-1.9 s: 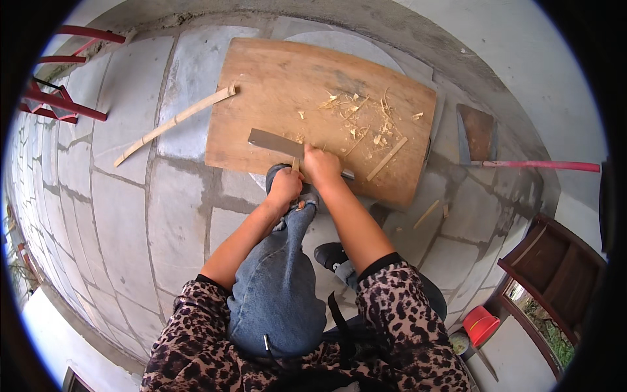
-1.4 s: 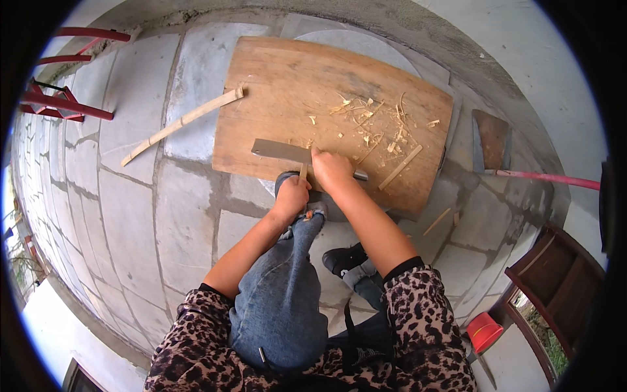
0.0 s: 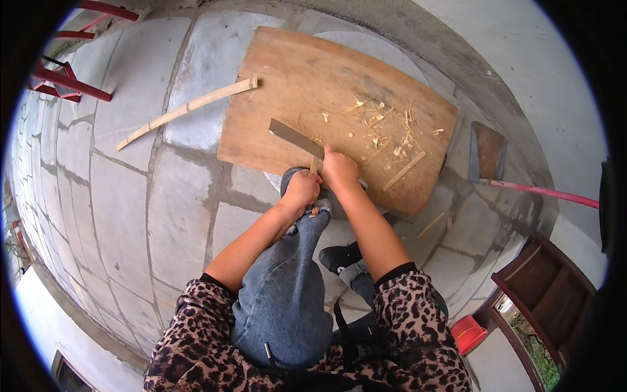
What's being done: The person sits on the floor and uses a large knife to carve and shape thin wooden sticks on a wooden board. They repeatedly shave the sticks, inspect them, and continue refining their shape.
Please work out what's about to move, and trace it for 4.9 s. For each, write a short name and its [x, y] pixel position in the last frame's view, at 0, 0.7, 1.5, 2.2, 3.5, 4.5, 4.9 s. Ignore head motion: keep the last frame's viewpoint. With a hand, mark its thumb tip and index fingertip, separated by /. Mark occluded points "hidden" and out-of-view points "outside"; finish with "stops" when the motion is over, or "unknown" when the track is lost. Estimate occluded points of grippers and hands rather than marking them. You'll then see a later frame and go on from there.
steel cleaver: [308, 146] [332, 142] [316, 166] [322, 156] [313, 167] [315, 160] [321, 152]
left hand: [315, 174]/[320, 181] [299, 178]/[303, 193] [306, 174]/[307, 186] [308, 174]/[308, 185] [308, 174]/[313, 184] stops
right hand: [330, 159]/[332, 155] [337, 163]/[343, 163] [343, 182]/[344, 177] [343, 175]/[346, 171] [338, 183]/[341, 180] [340, 173]/[340, 166] [344, 165]/[346, 160]

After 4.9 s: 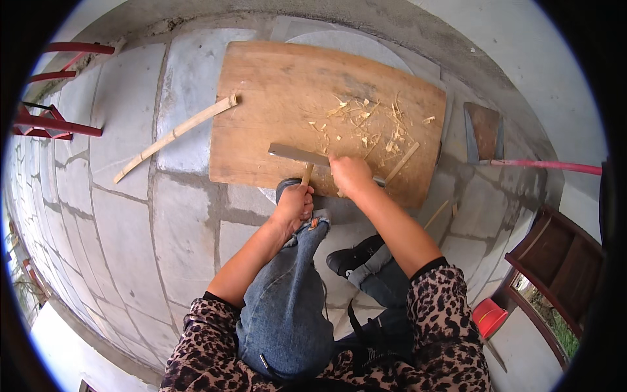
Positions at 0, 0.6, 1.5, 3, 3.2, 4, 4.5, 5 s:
steel cleaver: [312, 158] [301, 169] [303, 153] [307, 160] [303, 171] [301, 170] [300, 175] [299, 168]
right hand: [337, 167]/[339, 162] [326, 181]/[327, 174] [327, 169]/[327, 167] [335, 167]/[335, 162] [334, 172]/[333, 168] [326, 182]/[326, 176] [326, 183]/[327, 178] [327, 178]/[328, 172]

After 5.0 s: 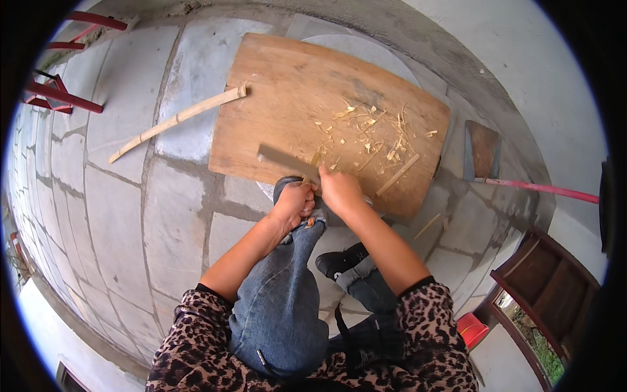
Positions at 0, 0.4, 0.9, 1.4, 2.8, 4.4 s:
steel cleaver: [301, 167] [297, 181] [305, 171] [316, 156] [332, 164] [332, 164]
short flat bamboo stick: [308, 177] [306, 172] [307, 182] [310, 176] [398, 284] outside
left hand: [309, 181]/[311, 186] [308, 185]/[311, 189] [309, 185]/[313, 189] [311, 184]/[314, 187] [335, 297]/[336, 293] outside
right hand: [328, 179]/[329, 173] [329, 189]/[328, 182] [333, 182]/[334, 178] [338, 173]/[339, 167] [476, 267]/[448, 261] [421, 390]/[422, 391]

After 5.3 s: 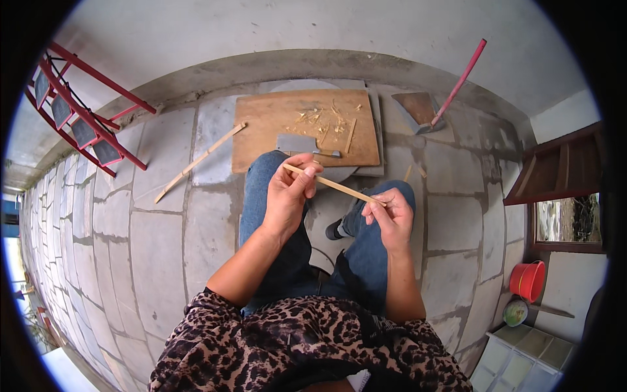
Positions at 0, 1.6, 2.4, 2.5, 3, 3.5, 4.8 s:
steel cleaver: [303, 145] [303, 145] [303, 145] [303, 145] [303, 145] [303, 145] [322, 120]
short flat bamboo stick: [335, 185] [356, 188] [353, 203] [350, 206] [365, 235] [297, 158] [295, 125]
left hand: [306, 165]/[309, 157] [301, 172]/[306, 168] [313, 207]/[311, 207] [310, 215]/[308, 217] [329, 248]/[333, 263] [293, 156]/[311, 171] [288, 109]/[305, 115]
right hand: [372, 204]/[373, 201] [387, 201]/[391, 193] [413, 200]/[399, 195] [410, 201]/[396, 191] [403, 214]/[400, 212] [370, 162]/[367, 165] [332, 143]/[340, 143]

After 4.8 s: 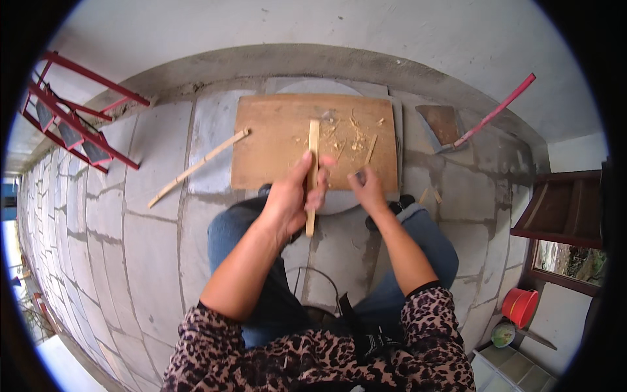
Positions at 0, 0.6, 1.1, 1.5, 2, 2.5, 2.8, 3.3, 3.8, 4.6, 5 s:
steel cleaver: [341, 149] [415, 182] [390, 172] [363, 194] [349, 186] [377, 180] [350, 230] [415, 189] [434, 209] [394, 143] [343, 127]
short flat bamboo stick: [312, 177] [329, 176] [337, 186] [333, 192] [328, 199] [322, 206] [323, 204] [324, 200] [321, 211] [324, 126] [290, 129]
left hand: [304, 153]/[327, 164] [321, 154]/[338, 163] [339, 169]/[345, 186] [350, 187]/[344, 201] [336, 190]/[332, 205] [327, 210]/[326, 222] [320, 210]/[321, 211] [330, 201]/[331, 194] [311, 185]/[331, 186] [316, 107]/[328, 104] [294, 138]/[297, 146]
right hand: [348, 175]/[357, 174] [382, 195]/[384, 207] [385, 190]/[390, 173] [379, 201]/[382, 175] [363, 196]/[361, 181] [376, 195]/[378, 190] [368, 227]/[369, 211] [387, 201]/[386, 202] [401, 206]/[404, 218] [353, 169]/[355, 168] [333, 158]/[331, 164]

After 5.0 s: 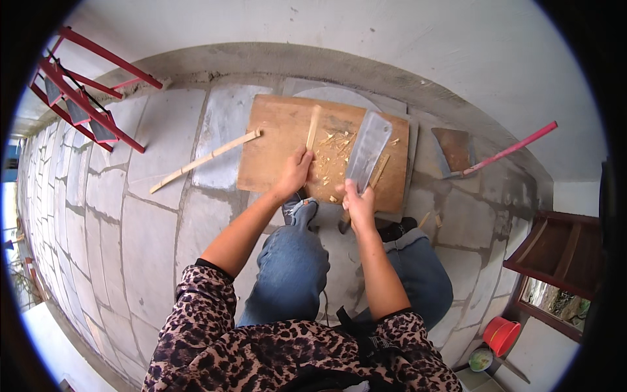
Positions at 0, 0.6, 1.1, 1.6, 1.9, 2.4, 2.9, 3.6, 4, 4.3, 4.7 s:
steel cleaver: [364, 159] [328, 156] [315, 155] [314, 149] [311, 152] [312, 149] [308, 144] [310, 146] [321, 150] [316, 148] [315, 145]
short flat bamboo stick: [310, 145] [297, 166] [302, 168] [305, 168] [302, 169] [303, 167] [300, 162] [301, 166] [306, 168] stops
left hand: [312, 156]/[314, 164] [286, 173]/[288, 170] [291, 176]/[293, 172] [293, 176]/[293, 173] [292, 177]/[293, 174] [293, 174]/[294, 171] [289, 175]/[291, 171] [290, 178]/[291, 175] [295, 175]/[296, 172] stops
right hand: [348, 183]/[345, 189] [332, 171]/[336, 172] [321, 169]/[325, 170] [318, 161]/[323, 163] [317, 166]/[323, 167] [318, 161]/[325, 163] [314, 161]/[322, 164] [317, 161]/[324, 163] [323, 162]/[330, 164] [321, 158]/[329, 160] [322, 157]/[329, 160]

